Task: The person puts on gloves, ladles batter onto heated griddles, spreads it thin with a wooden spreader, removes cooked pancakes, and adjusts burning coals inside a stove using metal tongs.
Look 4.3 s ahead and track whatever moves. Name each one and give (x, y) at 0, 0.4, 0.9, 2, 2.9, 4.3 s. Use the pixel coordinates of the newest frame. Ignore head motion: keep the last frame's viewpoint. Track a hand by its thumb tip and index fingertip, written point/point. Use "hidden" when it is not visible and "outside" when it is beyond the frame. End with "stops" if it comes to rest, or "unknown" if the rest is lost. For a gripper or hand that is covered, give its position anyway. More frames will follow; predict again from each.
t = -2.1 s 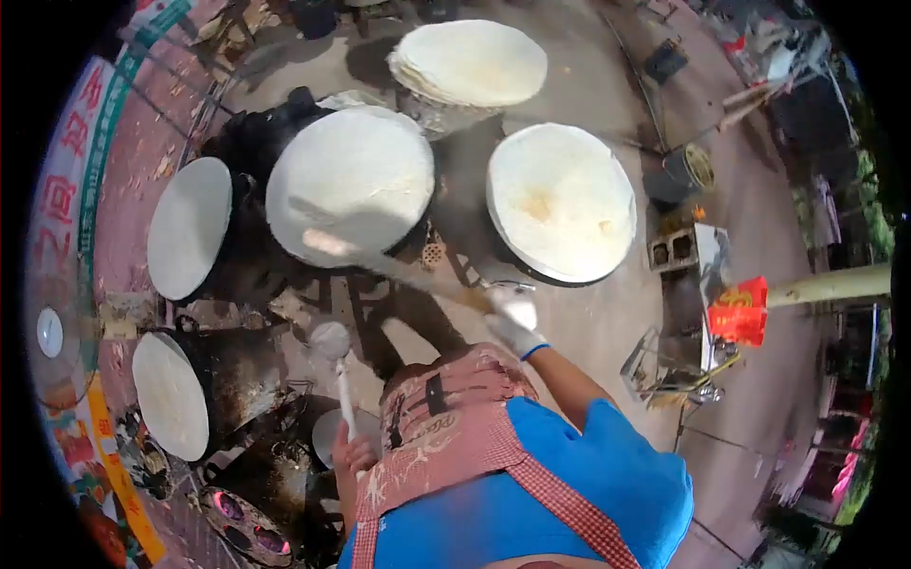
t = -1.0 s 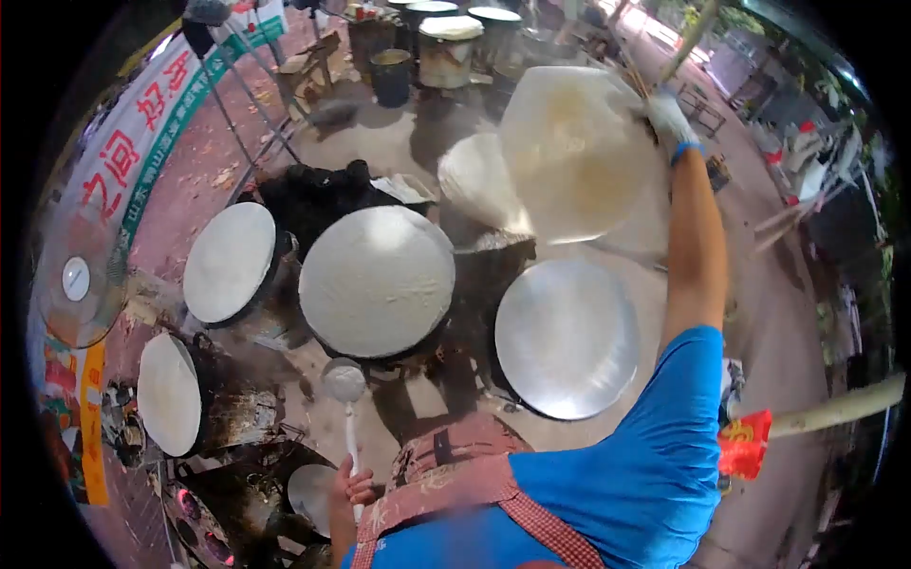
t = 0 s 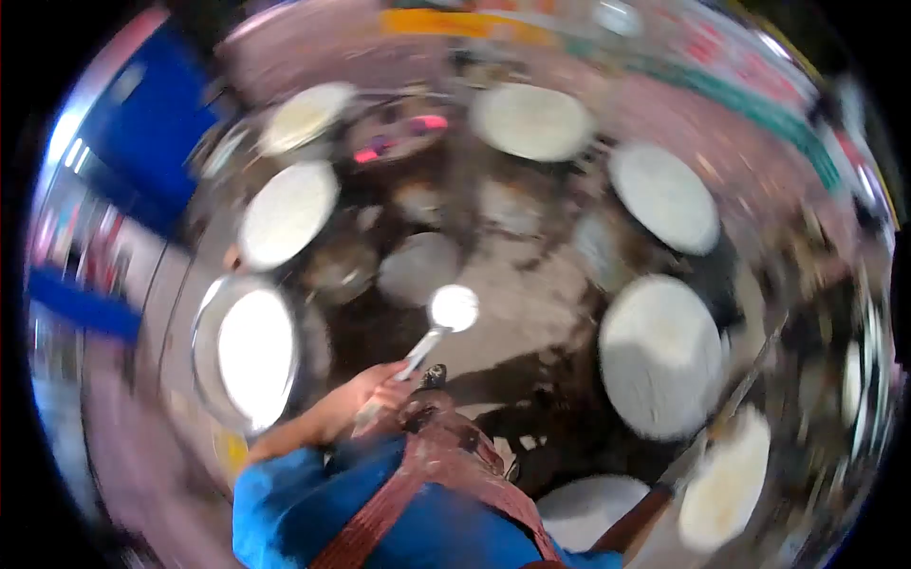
metal ladle with white handle: (431, 336) (225, 364) (240, 400) (145, 310) outside (527, 475)
long wooden spreader: (740, 387) (295, 290) (248, 373) (214, 328) outside outside
left hand: (402, 368)/(417, 377) (232, 410)/(240, 391) (241, 402)/(243, 406) (149, 358)/(153, 343) (544, 563)/(568, 558) (469, 468)/(503, 460)
right hand: (703, 437)/(706, 436) (340, 318)/(350, 307) (257, 372)/(266, 365) (242, 398)/(251, 391) outside outside

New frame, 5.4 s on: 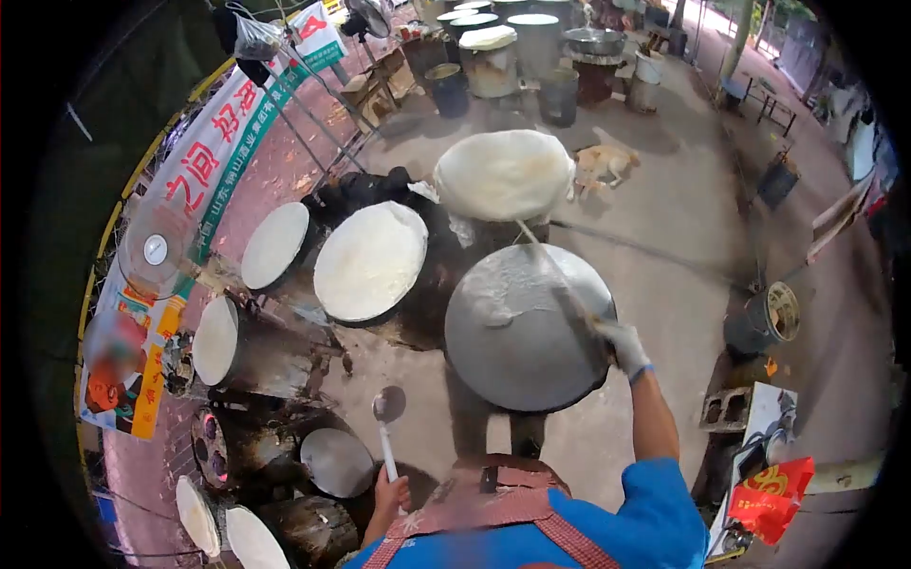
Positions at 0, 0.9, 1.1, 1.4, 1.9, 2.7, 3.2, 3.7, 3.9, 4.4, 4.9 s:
metal ladle with white handle: (386, 434) (380, 465) (383, 466) (376, 477) (352, 476) (333, 482) (371, 471) (408, 463) (410, 465) (373, 465) (383, 430)
long wooden spreader: (562, 280) (507, 290) (522, 359) (488, 326) (546, 422) (541, 422) (524, 404) (579, 393) (593, 304) (540, 371) (542, 354)
left hand: (406, 479)/(395, 464) (407, 500)/(395, 491) (409, 502)/(397, 496) (399, 512)/(388, 502) (362, 509)/(358, 496) (335, 522)/(344, 503) (361, 511)/(375, 496) (396, 507)/(407, 493) (401, 512)/(408, 494) (372, 494)/(361, 503) (376, 463)/(384, 456)
right hand: (594, 338)/(591, 342) (570, 316)/(566, 313) (598, 354)/(592, 353) (564, 329)/(564, 330) (564, 506)/(569, 501) (531, 480)/(541, 471) (536, 457)/(546, 456) (577, 440)/(585, 441) (604, 372)/(611, 376) (538, 434)/(536, 438) (573, 416)/(585, 418)

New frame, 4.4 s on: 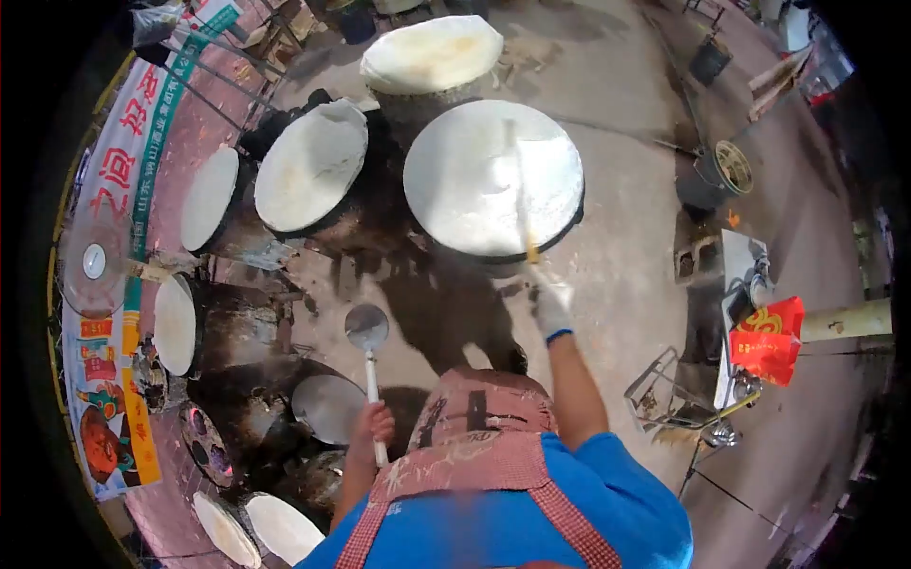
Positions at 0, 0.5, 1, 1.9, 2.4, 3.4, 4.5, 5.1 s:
metal ladle with white handle: (370, 364) (370, 319) (430, 229) (306, 328) (260, 369) (271, 340) (249, 326) (243, 287)
long wooden spreader: (522, 199) (517, 191) (558, 263) (360, 226) (274, 211) (317, 240) outside hidden
large thin pancake: (310, 166) (310, 166) (310, 166) (310, 166) (310, 166) (310, 166) (308, 40) (417, 56)
left hand: (379, 400)/(372, 415) (373, 360)/(380, 350) (452, 258)/(438, 252) (317, 366)/(325, 346) (271, 397)/(272, 384) (278, 367)/(282, 354) (258, 347)/(261, 337) (246, 314)/(253, 307)
right hand: (539, 267)/(537, 274) (567, 246)/(578, 249) (568, 302)/(575, 295) (405, 264)/(418, 257) (317, 236)/(325, 224) (376, 236)/(372, 220) outside/(325, 1) (477, 57)/(478, 60)

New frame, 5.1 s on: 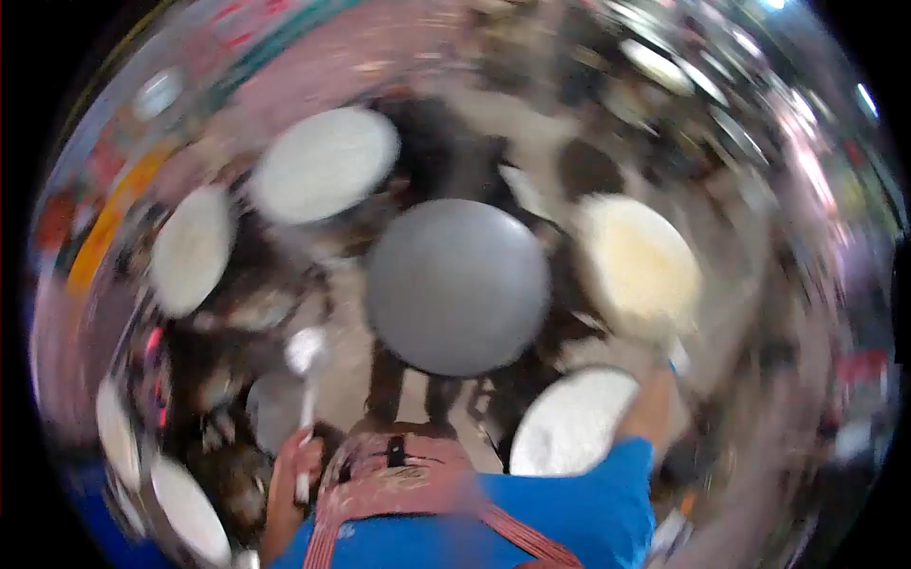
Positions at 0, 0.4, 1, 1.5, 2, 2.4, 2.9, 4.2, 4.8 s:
metal ladle with white handle: (307, 388) (250, 419) (197, 434) (203, 399) (296, 370) (279, 381) (262, 421) outside hidden
long wooden spreader: hidden hidden (198, 200) (231, 154) (635, 95) (557, 220) (536, 188) outside outside
large thin pancake: (194, 249) (194, 249) (194, 253) (224, 241) (700, 258) (644, 273) (634, 256) stops
left hand: (299, 428)/(311, 425) (263, 447)/(268, 453) (211, 460)/(212, 461) (209, 427)/(207, 446) (279, 397)/(296, 394) (269, 409)/(282, 401) (271, 456)/(282, 453) outside unknown
right hand: (667, 324)/(665, 328) (446, 263)/(449, 254) (208, 244)/(211, 245) (232, 200)/(235, 202) (742, 198)/(748, 190) (612, 272)/(620, 263) (541, 226)/(553, 216) outside outside

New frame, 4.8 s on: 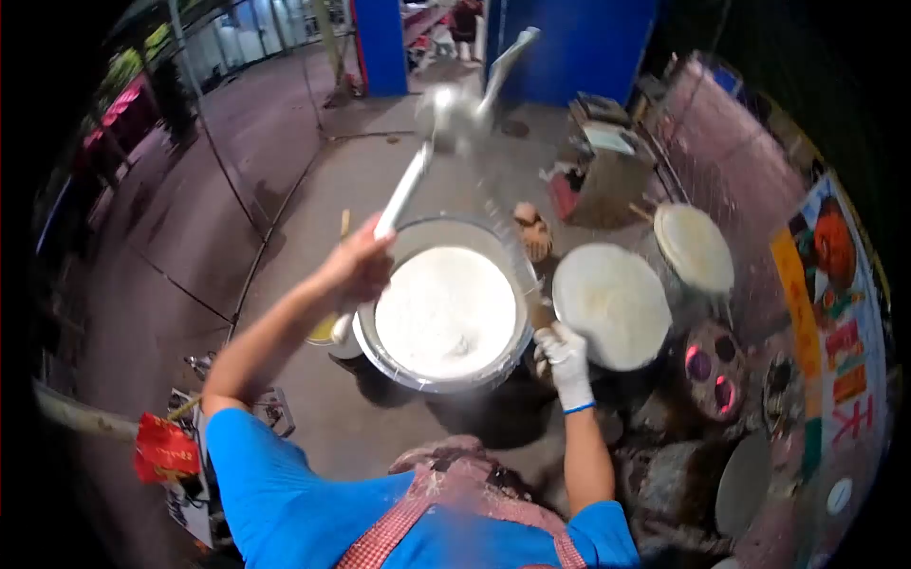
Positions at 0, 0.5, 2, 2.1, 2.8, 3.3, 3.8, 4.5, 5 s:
metal ladle with white handle: (408, 185) (649, 387) (753, 454) (739, 449) (735, 450) (718, 451) (705, 459) (682, 451) (668, 443)
long wooden spreader: (512, 256) (633, 440) (763, 502) (761, 520) (762, 506) (760, 487) (775, 477) (750, 494) (722, 539)
left hand: (393, 230)/(400, 215) (621, 405)/(623, 408) (730, 458)/(747, 448) (712, 453)/(730, 444) (708, 462)/(724, 448) (699, 478)/(702, 464) (692, 483)/(690, 474) (665, 483)/(664, 472) (648, 468)/(651, 456)
right hand: (547, 336)/(545, 334) (622, 503)/(621, 498) (740, 521)/(736, 524) (739, 525)/(736, 524) (745, 527)/(743, 524) (746, 528)/(745, 524) (749, 524)/(746, 524) (753, 529)/(748, 527) outside

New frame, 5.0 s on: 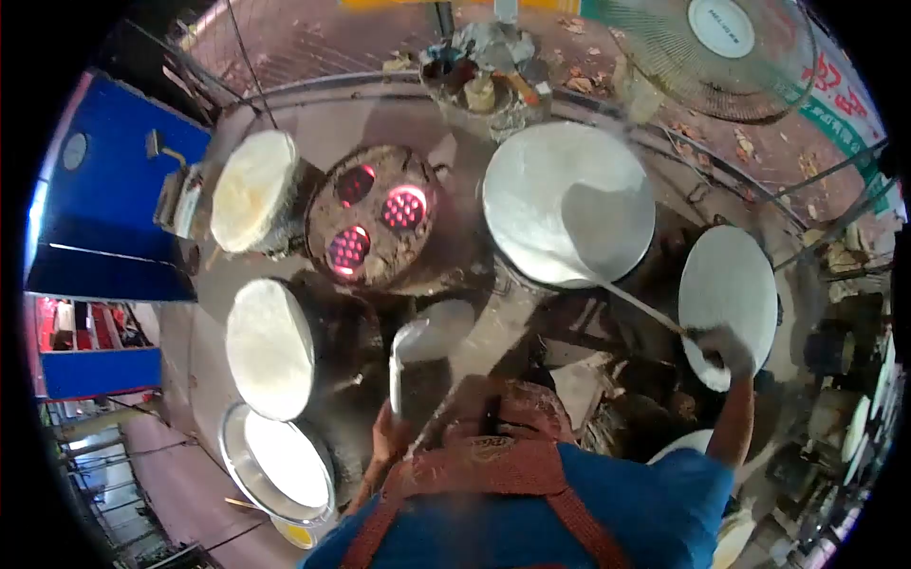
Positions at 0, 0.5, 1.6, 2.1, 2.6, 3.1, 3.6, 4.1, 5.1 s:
metal ladle with white handle: (397, 367) (356, 383) (402, 378) (443, 368) (413, 367) (419, 331) (528, 248) (460, 344) (328, 531)
long wooden spreader: (626, 296) (548, 296) (593, 298) (646, 202) (643, 260) (615, 248) (618, 293) (535, 286) (248, 297)
left hand: (404, 421)/(398, 402) (362, 448)/(352, 415) (402, 438)/(399, 420) (435, 425)/(437, 403) (412, 424)/(416, 402) (411, 377)/(414, 374) (529, 280)/(520, 284) (447, 370)/(466, 372) (343, 550)/(344, 541)
right hand: (693, 339)/(685, 335) (552, 365)/(563, 347) (594, 349)/(602, 341) (650, 271)/(654, 264) (631, 310)/(625, 304) (636, 288)/(641, 284) (619, 343)/(629, 333) (565, 391)/(583, 371) (287, 341)/(300, 337)

